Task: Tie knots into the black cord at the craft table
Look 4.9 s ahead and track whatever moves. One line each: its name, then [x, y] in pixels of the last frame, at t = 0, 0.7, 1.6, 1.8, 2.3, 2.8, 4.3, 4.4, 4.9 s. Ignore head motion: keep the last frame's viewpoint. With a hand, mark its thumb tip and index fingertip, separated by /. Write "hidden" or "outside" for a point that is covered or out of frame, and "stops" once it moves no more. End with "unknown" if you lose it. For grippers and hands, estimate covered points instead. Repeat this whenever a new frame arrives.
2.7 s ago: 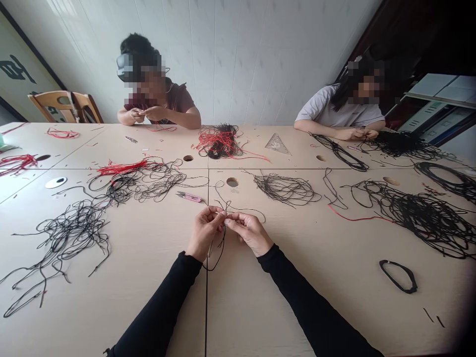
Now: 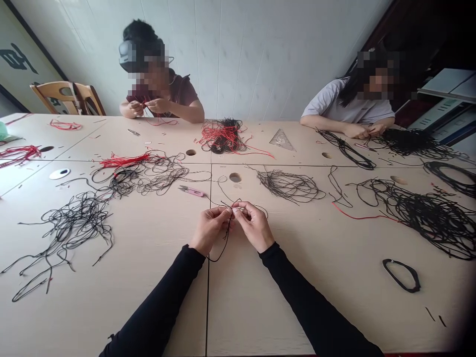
black cord with knots: [231, 211] [233, 213] [221, 202] [220, 202] [230, 207] stops
left hand: [235, 208]/[235, 217] [240, 211]/[235, 223] [214, 202]/[215, 208] [213, 199]/[212, 206] [227, 211]/[228, 218] [231, 213]/[230, 223] [229, 202]/[226, 212] [230, 203]/[226, 213] [233, 204]/[230, 214]
right hand: [234, 209]/[232, 209] [235, 207]/[233, 212] [250, 199]/[253, 215] [252, 199]/[256, 213] [235, 209]/[233, 205] [236, 209]/[235, 212] [247, 202]/[241, 202] stops

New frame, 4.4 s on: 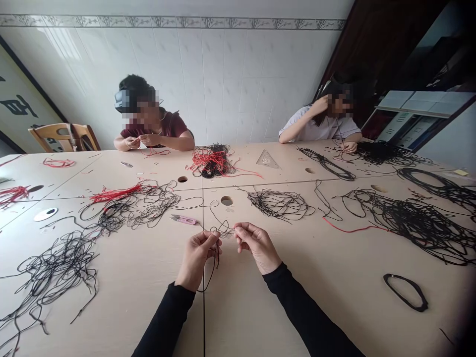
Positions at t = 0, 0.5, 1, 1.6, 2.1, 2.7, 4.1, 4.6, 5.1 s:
black cord with knots: [220, 233] [223, 235] [225, 237] [224, 238] [224, 238] [219, 237] [219, 237] [228, 238] [223, 237]
left hand: [222, 232]/[219, 241] [225, 233]/[223, 243] [227, 237]/[227, 245] [226, 238]/[228, 244] [228, 237]/[227, 248] [217, 229]/[220, 235] [194, 223]/[199, 231] [213, 225]/[221, 235] [227, 234]/[226, 243]
right hand: [236, 227]/[233, 229] [235, 228]/[235, 230] [231, 233]/[230, 234] [230, 233]/[229, 236] [227, 236]/[224, 240] [226, 236]/[224, 242] [227, 233]/[224, 241] [231, 230]/[230, 236] [227, 237]/[224, 238]

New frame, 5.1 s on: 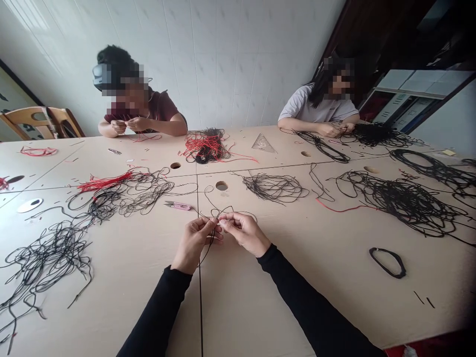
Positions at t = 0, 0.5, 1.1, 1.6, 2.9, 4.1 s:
right hand: [221, 220]/[218, 221] [222, 220]/[223, 227] [212, 230]/[215, 237] [219, 222]/[224, 232] [222, 220]/[221, 226] [234, 207]/[241, 214]

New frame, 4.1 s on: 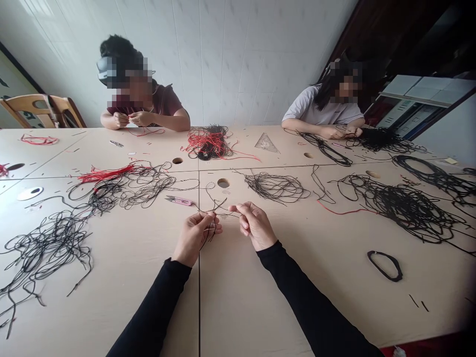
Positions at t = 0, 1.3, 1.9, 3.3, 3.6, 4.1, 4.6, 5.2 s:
black cord with knots: [215, 213] [218, 215] [220, 217] [221, 218] [220, 216] [221, 218] [222, 220] [224, 222]
left hand: [217, 212]/[215, 221] [224, 216]/[222, 229] [228, 221]/[225, 235] [224, 223]/[224, 231] [220, 217]/[218, 223] [223, 218]/[220, 225] [224, 219]/[220, 228] [226, 221]/[222, 229]
right hand: [236, 204]/[243, 212] [226, 216]/[222, 218] [230, 212]/[229, 213] [227, 213]/[230, 218] [226, 218]/[222, 218] [223, 216]/[223, 220] [225, 215]/[225, 219] [228, 216]/[226, 218]

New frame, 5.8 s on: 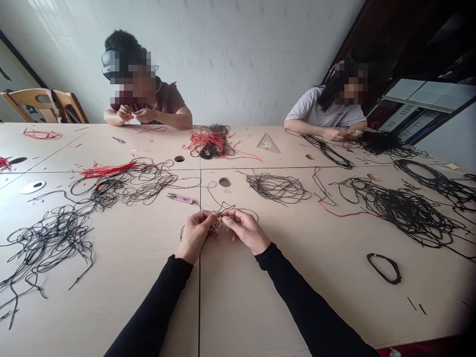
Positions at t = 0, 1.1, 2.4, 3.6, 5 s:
left hand: [221, 212]/[219, 220] [199, 201]/[196, 208] [219, 208]/[219, 215] [226, 214]/[223, 217] [223, 212]/[220, 218]

